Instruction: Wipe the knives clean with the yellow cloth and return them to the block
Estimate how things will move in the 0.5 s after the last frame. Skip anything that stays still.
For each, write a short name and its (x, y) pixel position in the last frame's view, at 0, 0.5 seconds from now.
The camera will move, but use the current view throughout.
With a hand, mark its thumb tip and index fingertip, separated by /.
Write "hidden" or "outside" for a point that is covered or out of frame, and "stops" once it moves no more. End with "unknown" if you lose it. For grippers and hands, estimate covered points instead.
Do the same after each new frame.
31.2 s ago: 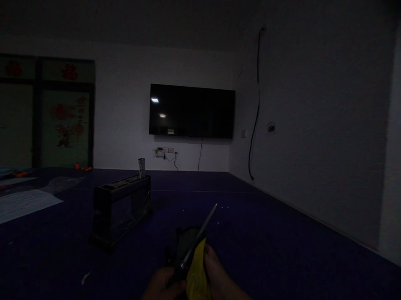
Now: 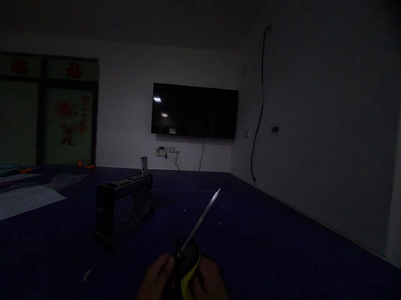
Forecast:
left hand: (174, 257)/(177, 274) (171, 258)/(177, 257)

